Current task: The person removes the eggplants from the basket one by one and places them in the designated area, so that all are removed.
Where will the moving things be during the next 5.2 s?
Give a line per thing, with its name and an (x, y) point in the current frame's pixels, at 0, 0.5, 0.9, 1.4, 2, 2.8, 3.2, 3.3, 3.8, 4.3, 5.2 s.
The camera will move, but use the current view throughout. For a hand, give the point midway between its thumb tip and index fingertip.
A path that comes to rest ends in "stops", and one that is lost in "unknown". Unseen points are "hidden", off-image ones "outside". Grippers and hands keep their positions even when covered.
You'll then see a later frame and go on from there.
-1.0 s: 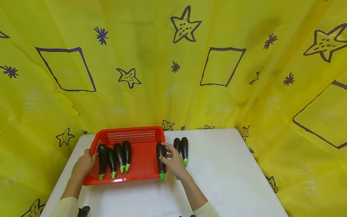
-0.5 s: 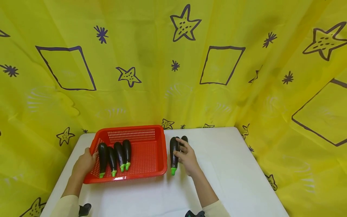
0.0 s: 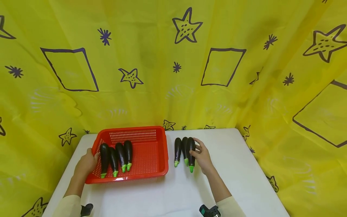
right hand: (194, 146) (197, 144) (197, 143) (197, 142) (198, 141) (195, 143) (192, 150) (192, 152) (185, 155) (174, 156) (158, 153)

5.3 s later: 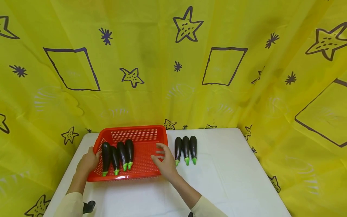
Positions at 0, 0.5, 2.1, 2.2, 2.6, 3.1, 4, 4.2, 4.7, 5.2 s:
dark purple eggplant with green stem: (130, 153) (130, 153) (130, 153) (130, 153) (130, 153) (130, 153) (131, 152) (133, 152) (138, 151) (140, 150)
right hand: (156, 150) (150, 146) (139, 143) (138, 143) (137, 144) (133, 146) (133, 146) (134, 146) (138, 144) (140, 144)

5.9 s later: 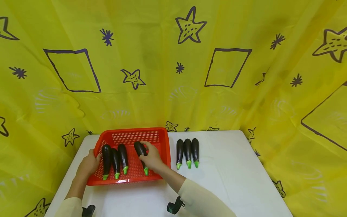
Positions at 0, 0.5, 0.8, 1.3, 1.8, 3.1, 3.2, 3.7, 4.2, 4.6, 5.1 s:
dark purple eggplant with green stem: (142, 156) (144, 161) (145, 164) (151, 166) (160, 168) (191, 167) (193, 167) (200, 167) (204, 159) (204, 155) (203, 152)
right hand: (143, 150) (145, 154) (146, 157) (152, 159) (162, 159) (195, 160) (197, 160) (202, 160) (208, 153) (208, 149) (207, 146)

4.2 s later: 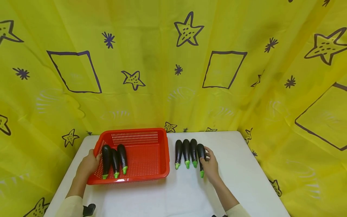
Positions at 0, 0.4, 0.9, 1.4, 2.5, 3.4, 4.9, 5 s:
dark purple eggplant with green stem: (202, 159) (202, 154) (201, 152) stops
right hand: (206, 153) (207, 149) (205, 146) (205, 145) (195, 144) (182, 160) (152, 166) (150, 165)

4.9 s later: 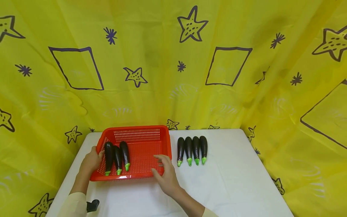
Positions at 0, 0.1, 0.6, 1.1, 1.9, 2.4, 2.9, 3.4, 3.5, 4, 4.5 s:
dark purple eggplant with green stem: (125, 154) (125, 154) (125, 154) (125, 154) (125, 154) (125, 154) (125, 154) (125, 155) (124, 155) (126, 155) (133, 155)
right hand: (154, 163) (152, 162) (143, 154) (137, 150) (135, 144) (133, 145) (130, 146) (126, 149) (125, 149) (127, 149) (133, 148)

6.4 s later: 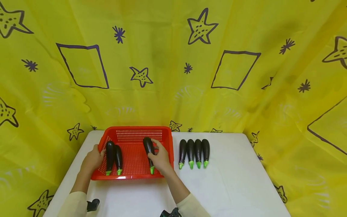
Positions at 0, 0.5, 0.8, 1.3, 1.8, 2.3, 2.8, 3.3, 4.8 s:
dark purple eggplant with green stem: (150, 154) (155, 154) (156, 157) (162, 158) (177, 158) (187, 164) (203, 171) (208, 173) (215, 155)
right hand: (152, 147) (158, 147) (159, 150) (166, 151) (181, 153) (192, 159) (208, 166) (213, 167) (220, 149)

